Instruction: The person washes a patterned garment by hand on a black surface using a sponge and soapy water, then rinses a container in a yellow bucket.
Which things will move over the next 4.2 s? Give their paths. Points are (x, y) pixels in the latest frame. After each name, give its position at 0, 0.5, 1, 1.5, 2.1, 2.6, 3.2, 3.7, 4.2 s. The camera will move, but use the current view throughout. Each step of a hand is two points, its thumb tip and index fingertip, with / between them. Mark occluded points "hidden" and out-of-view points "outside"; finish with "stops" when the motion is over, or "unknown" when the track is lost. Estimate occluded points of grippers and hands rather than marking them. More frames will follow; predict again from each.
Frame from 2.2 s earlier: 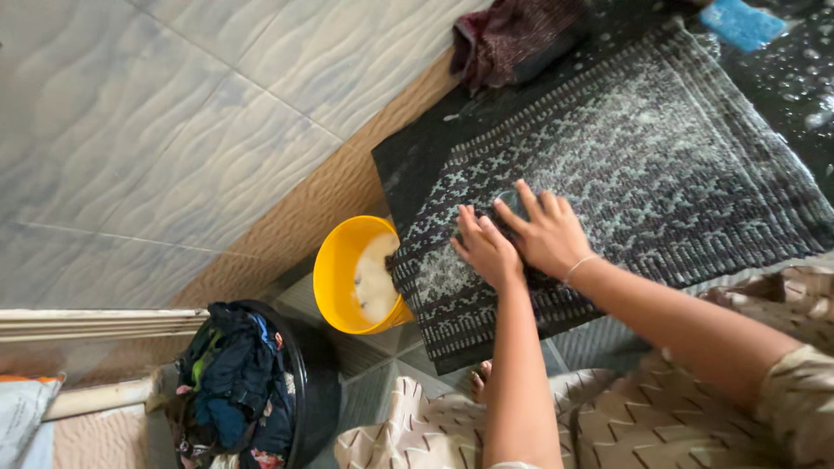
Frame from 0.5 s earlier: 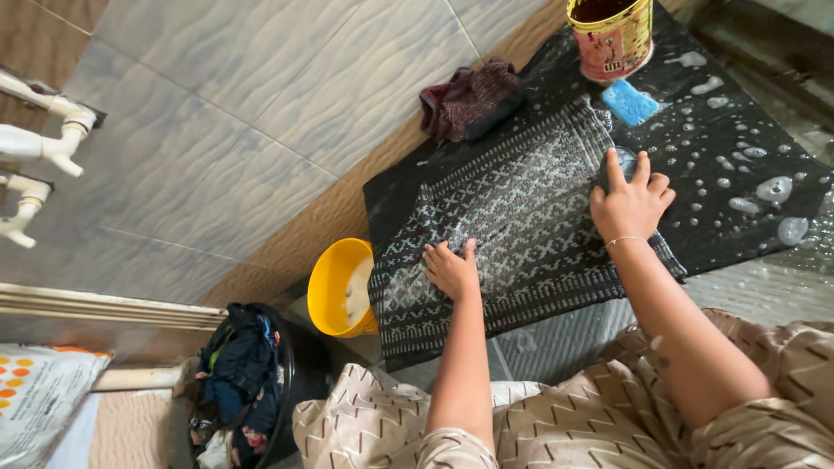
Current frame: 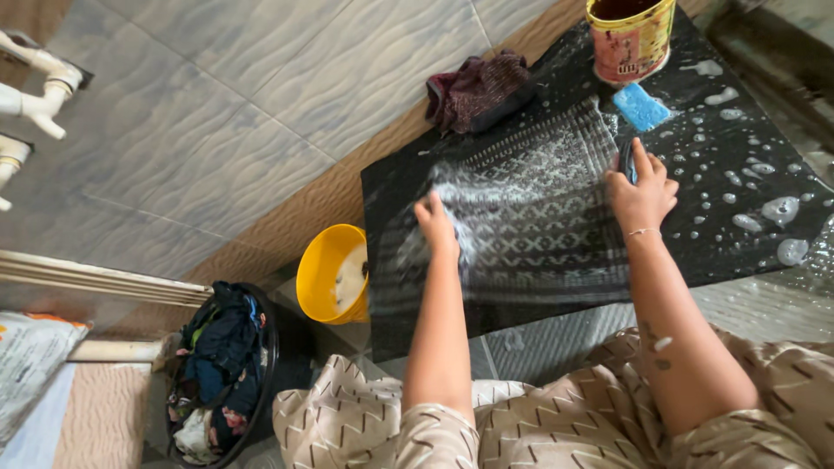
dark patterned garment: (528, 208) (479, 95) (495, 213) (462, 216) (451, 222) (455, 217) (458, 212) (458, 207) (468, 212)
oval blue scrub brush: (628, 162) (648, 167) (594, 149) (527, 181) (501, 208) (448, 252) (451, 251) (450, 245) (564, 180)
left hand: (433, 193)/(433, 197) (414, 109)/(402, 103) (466, 273)/(442, 234) (476, 283)/(427, 243) (476, 300)/(424, 249) (478, 297)/(423, 245) (461, 265)/(434, 240) stops
right hand: (609, 176)/(634, 142) (652, 157)/(670, 130) (594, 145)/(605, 120) (520, 209)/(508, 180) (498, 231)/(481, 204) (454, 277)/(436, 255) (459, 274)/(438, 256) (457, 266)/(441, 245) (555, 198)/(547, 167)

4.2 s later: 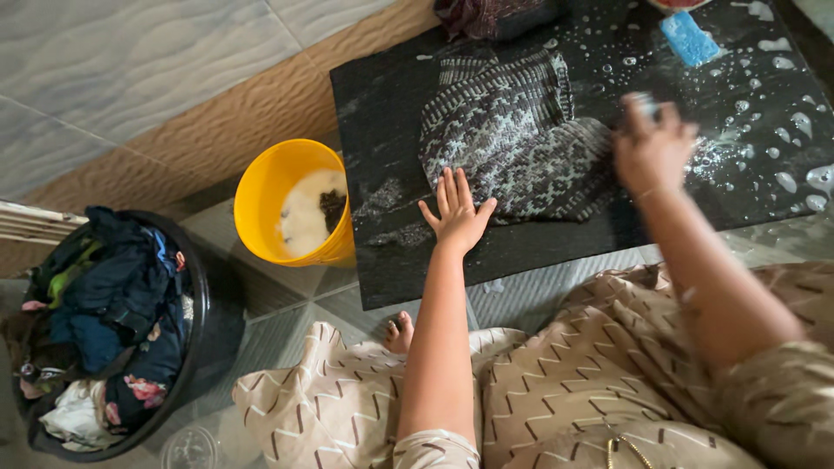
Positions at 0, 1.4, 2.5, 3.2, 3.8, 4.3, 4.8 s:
dark patterned garment: (508, 141) (548, 128) (533, 139) (551, 130) (531, 1) (507, 122) (512, 148)
oval blue scrub brush: (642, 113) (469, 131) (622, 103) (718, 104) (720, 97) (726, 95) (570, 112)
left hand: (495, 202)/(456, 169) (505, 202)/(473, 170) (512, 197)/(477, 166) (550, 157)/(529, 138) outside (454, 166)/(411, 154) (507, 227)/(485, 200)
right hand: (623, 135)/(626, 97) (477, 157)/(454, 139) (604, 128)/(606, 95) (682, 129)/(702, 97) (685, 127)/(704, 93) (692, 126)/(710, 93) (555, 146)/(554, 110)

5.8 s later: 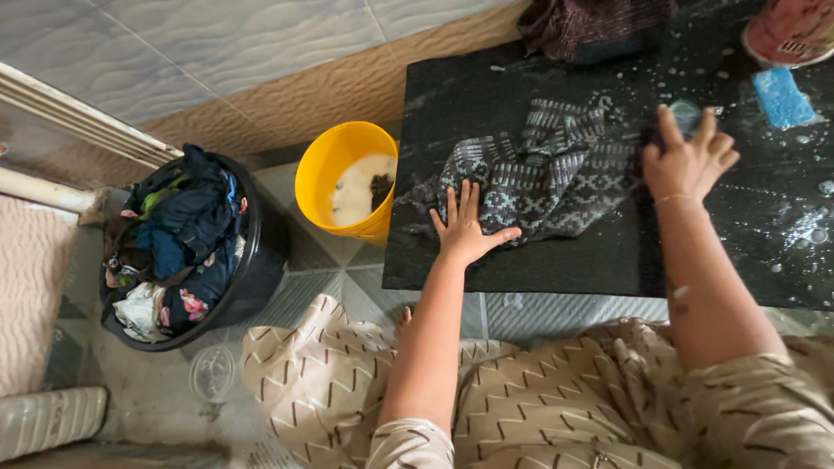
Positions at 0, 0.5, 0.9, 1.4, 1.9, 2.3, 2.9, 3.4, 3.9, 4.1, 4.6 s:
dark patterned garment: (537, 173) (532, 171) (534, 162) (548, 172) (536, 167) (547, 163) (546, 142) (532, 167) stops
oval blue scrub brush: (683, 125) (628, 143) (558, 170) (677, 142) (689, 131) (490, 192) (524, 152) (624, 116) (641, 109) (597, 128) (627, 140)
left hand: (518, 237)/(471, 184) (513, 233)/(465, 182) (514, 232)/(467, 179) (514, 234)/(466, 182) (511, 231)/(464, 182) (503, 225)/(463, 175) (514, 229)/(468, 179) stops
right hand: (655, 147)/(660, 112) (603, 172)/(604, 136) (547, 204)/(540, 171) (654, 162)/(666, 127) (659, 159)/(669, 122) (508, 215)/(493, 188) (515, 186)/(501, 154) (606, 142)/(605, 105) (624, 137)/(620, 99) (580, 151)/(578, 117) (605, 162)/(606, 123)

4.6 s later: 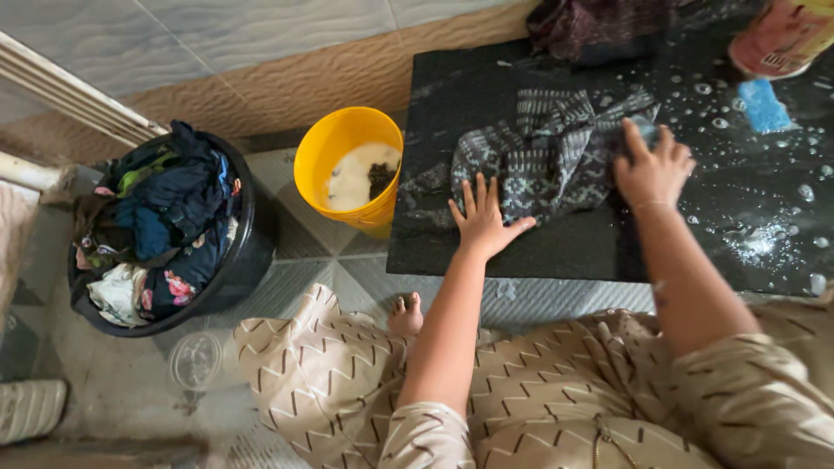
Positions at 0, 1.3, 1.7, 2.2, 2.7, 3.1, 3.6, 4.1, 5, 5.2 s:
dark patterned garment: (547, 156) (545, 165) (578, 150) (564, 157) (564, 161) (591, 142) (554, 156) (569, 156) (547, 165) (565, 149)
oval blue scrub brush: (642, 138) (571, 113) (525, 178) (612, 127) (669, 117) (578, 162) (616, 139) (750, 157) (768, 182) (768, 182)
left hand: (533, 224)/(489, 178) (530, 235)/(464, 184) (525, 238)/(463, 183) (532, 232)/(467, 179) (527, 226)/(464, 175) (523, 228)/(463, 175) (527, 226)/(462, 176) (530, 228)/(465, 177) (526, 226)/(467, 172) (534, 226)/(483, 175)
right hand: (620, 159)/(624, 121) (560, 141)/(550, 111) (518, 203)/(503, 177) (588, 155)/(592, 124) (631, 143)/(641, 104) (552, 197)/(543, 163) (580, 169)/(587, 134) (706, 178)/(724, 143) (574, 168)/(604, 144) (586, 129)/(611, 99)

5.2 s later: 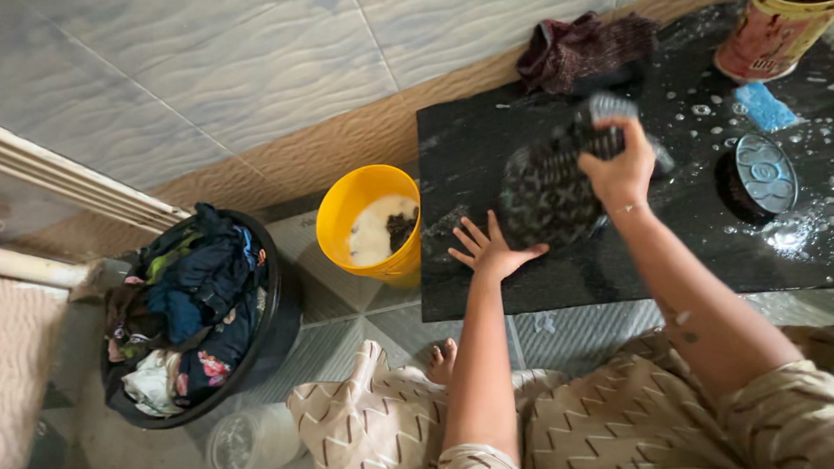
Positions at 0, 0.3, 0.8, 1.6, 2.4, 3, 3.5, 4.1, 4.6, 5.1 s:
dark patterned garment: (567, 176) (577, 142) (552, 198) (580, 207) (566, 193) (557, 201) (544, 207) (544, 184) (536, 177) (546, 198)
left hand: (547, 253)/(487, 210) (537, 246)/(489, 213) (480, 224)/(454, 215) (558, 172)/(554, 174) (550, 182)/(546, 183) (546, 205)/(528, 181) (528, 195)/(531, 193) (510, 134)/(509, 158) (525, 170)/(524, 163) (544, 249)/(546, 225)
right hand: (584, 155)/(603, 125) (554, 206)/(547, 186) (624, 177)/(614, 167) (587, 175)/(593, 177) (568, 212)/(578, 184) (548, 231)/(568, 191) (538, 207)/(553, 189) (538, 145)/(526, 142) (546, 169)/(553, 154) (569, 239)/(573, 221)

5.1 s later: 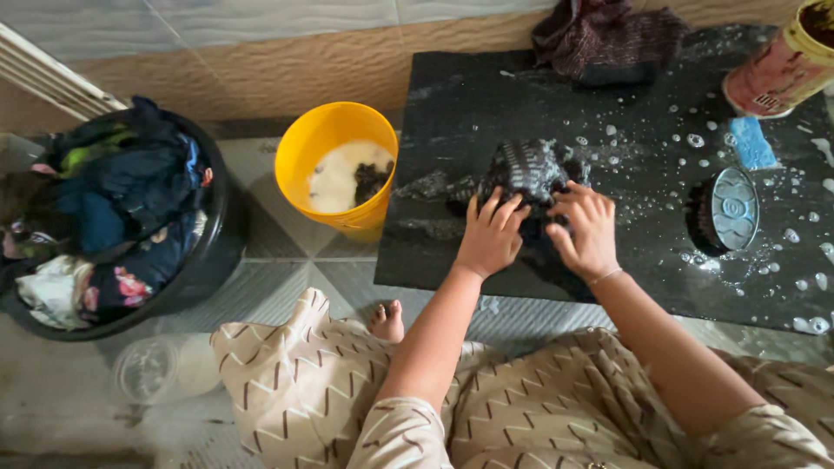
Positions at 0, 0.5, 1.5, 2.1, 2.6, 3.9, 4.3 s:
dark patterned garment: (532, 180) (523, 209) (515, 150) (516, 136) (523, 158) (529, 162) (569, 171)
left hand: (517, 232)/(525, 208) (518, 215)/(518, 182) (504, 119)/(505, 122) (504, 96)/(501, 107) (512, 183)/(509, 158) (514, 212)/(472, 183) (515, 211)/(472, 181)
right hand: (545, 227)/(553, 209) (513, 242)/(517, 206) (521, 134)/(528, 126) (526, 101)/(532, 97) (525, 199)/(533, 176) (541, 173)/(562, 167) (645, 145)/(637, 149)

